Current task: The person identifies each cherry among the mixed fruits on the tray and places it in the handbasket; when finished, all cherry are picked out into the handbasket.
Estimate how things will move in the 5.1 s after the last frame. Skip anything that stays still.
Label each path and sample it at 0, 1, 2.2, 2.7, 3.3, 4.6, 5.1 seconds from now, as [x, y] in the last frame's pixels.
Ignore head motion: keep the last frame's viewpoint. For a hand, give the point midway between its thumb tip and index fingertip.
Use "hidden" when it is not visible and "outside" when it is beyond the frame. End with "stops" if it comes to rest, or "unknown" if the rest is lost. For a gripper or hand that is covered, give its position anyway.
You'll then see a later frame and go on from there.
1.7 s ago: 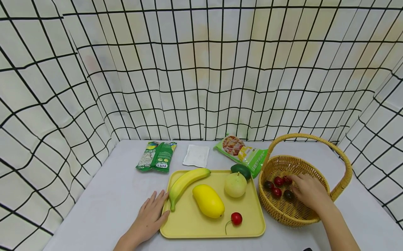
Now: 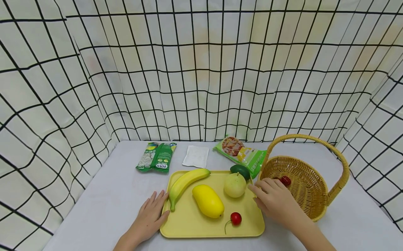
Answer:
bright red cherry with green stem: [236, 218] [236, 218] [235, 220] [237, 217] [245, 206] [277, 188] [287, 187]
right hand: [242, 191] [226, 217] [225, 220] [228, 216] [234, 205] [266, 187] [272, 186]

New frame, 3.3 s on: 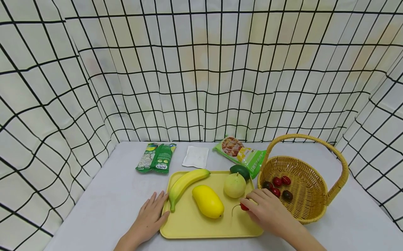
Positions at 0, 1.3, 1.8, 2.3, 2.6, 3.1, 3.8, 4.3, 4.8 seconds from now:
bright red cherry with green stem: [245, 206] [277, 188] [286, 187] [293, 187] [293, 187] [293, 188] [292, 190] [292, 191] hidden
right hand: [234, 205] [266, 187] [272, 186] [281, 187] stops

